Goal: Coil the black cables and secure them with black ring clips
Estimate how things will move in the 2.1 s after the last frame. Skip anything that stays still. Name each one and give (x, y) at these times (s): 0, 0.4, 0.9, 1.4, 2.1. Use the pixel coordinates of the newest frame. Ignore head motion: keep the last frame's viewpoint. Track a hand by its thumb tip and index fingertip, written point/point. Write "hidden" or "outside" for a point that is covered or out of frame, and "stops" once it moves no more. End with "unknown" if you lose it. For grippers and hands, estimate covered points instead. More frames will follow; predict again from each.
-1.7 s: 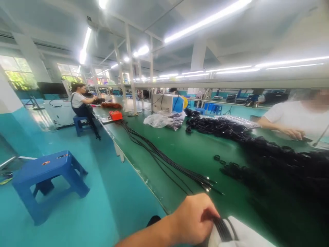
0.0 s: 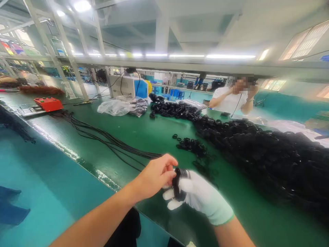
coiled black cable: (178, 185) (178, 185) (179, 182) (179, 184) (227, 167)
left hand: (174, 174)/(179, 169) (174, 174)/(177, 172) (173, 186)/(173, 181) (171, 178)/(175, 177) (190, 159)/(191, 161)
right hand: (179, 184)/(168, 179) (176, 181)/(169, 179) (174, 176)/(168, 178) (172, 193)/(170, 186) (227, 154)/(224, 153)

